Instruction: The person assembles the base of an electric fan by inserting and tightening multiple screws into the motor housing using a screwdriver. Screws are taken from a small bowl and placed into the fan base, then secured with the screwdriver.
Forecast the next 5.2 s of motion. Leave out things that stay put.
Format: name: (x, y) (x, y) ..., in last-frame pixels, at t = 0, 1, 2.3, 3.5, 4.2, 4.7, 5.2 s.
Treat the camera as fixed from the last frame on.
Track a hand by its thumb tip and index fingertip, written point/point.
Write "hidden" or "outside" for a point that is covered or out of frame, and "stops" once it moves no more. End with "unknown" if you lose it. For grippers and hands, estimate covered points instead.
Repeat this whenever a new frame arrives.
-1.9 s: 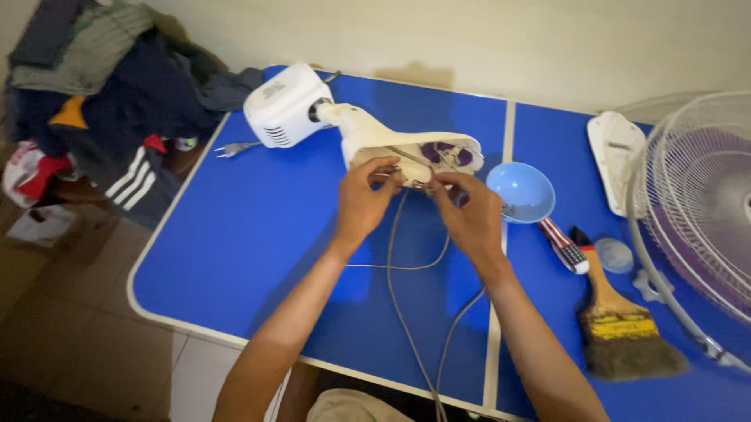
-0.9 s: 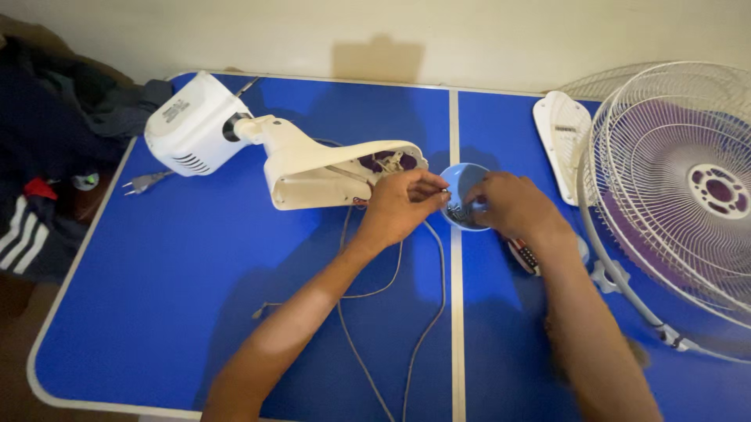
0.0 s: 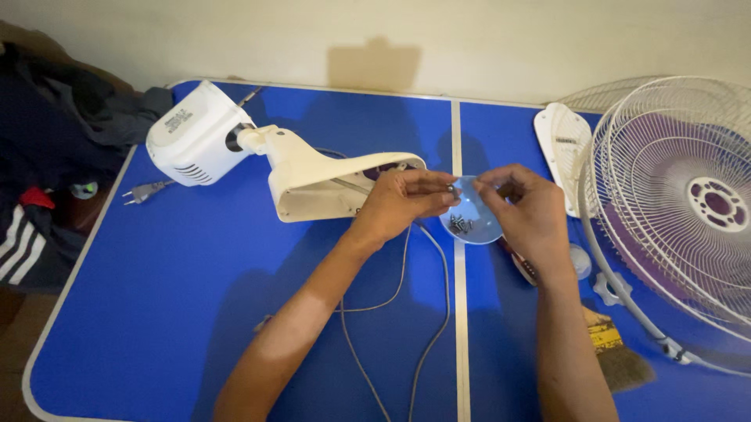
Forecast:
small dark screw: (475, 181) (446, 180) (449, 191) (467, 202) (462, 196) (460, 192) (458, 188)
left hand: (447, 197)/(455, 183) (433, 186)/(441, 174) (433, 186)/(443, 176) (459, 204)/(463, 192) (459, 208)/(463, 193) (452, 198)/(455, 189) (454, 200)/(457, 185)
right hand: (480, 190)/(482, 183) (457, 201)/(453, 179) (448, 212)/(452, 184) (466, 218)/(474, 204) (471, 231)/(465, 223) (458, 223)/(458, 216) (457, 214)/(460, 212)

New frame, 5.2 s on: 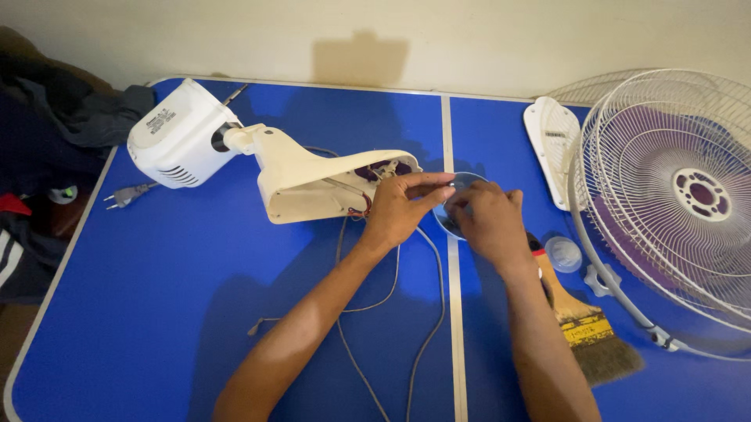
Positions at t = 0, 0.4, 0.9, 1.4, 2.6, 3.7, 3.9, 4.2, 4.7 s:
small dark screw: (453, 181) (451, 172) (453, 172) (450, 173) (330, 227) hidden hidden hidden hidden
left hand: (450, 192)/(452, 178) (446, 183)/(444, 169) (445, 181)/(445, 169) (445, 181)/(447, 171) (327, 229)/(320, 212) (311, 247)/(301, 216) (314, 243)/(303, 210) (328, 224)/(312, 203) (321, 196)/(334, 188)
right hand: (452, 207)/(454, 205) (473, 175)/(470, 171) (468, 175)/(464, 172) (480, 168)/(468, 166) (333, 247)/(331, 224) (315, 185)/(316, 172) (316, 186)/(313, 175) (319, 182)/(316, 169) (329, 192)/(326, 171)

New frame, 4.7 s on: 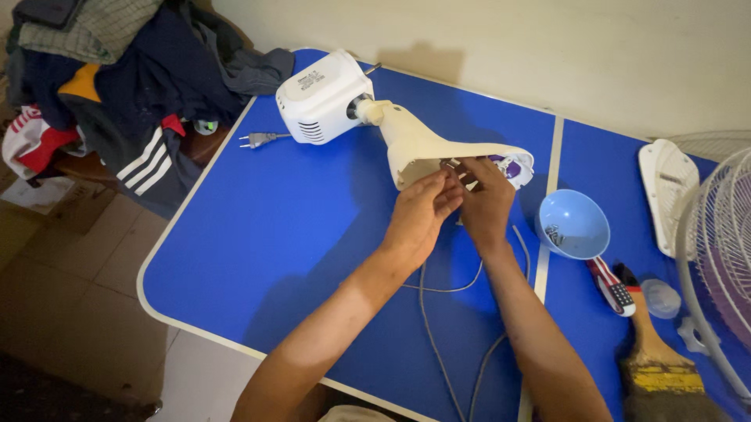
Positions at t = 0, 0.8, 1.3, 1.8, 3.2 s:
screwdriver with stars-and-stripes handle: (610, 285) (606, 276) (603, 271) (687, 295) (525, 236)
left hand: (438, 179)/(449, 175) (481, 212)/(488, 219) (481, 212)/(487, 216) (479, 209)/(485, 209) (455, 163)/(462, 164)
right hand: (449, 176)/(454, 155) (560, 246)/(583, 219) (587, 277)/(607, 272) (673, 301)/(703, 308) (521, 248)/(534, 224)

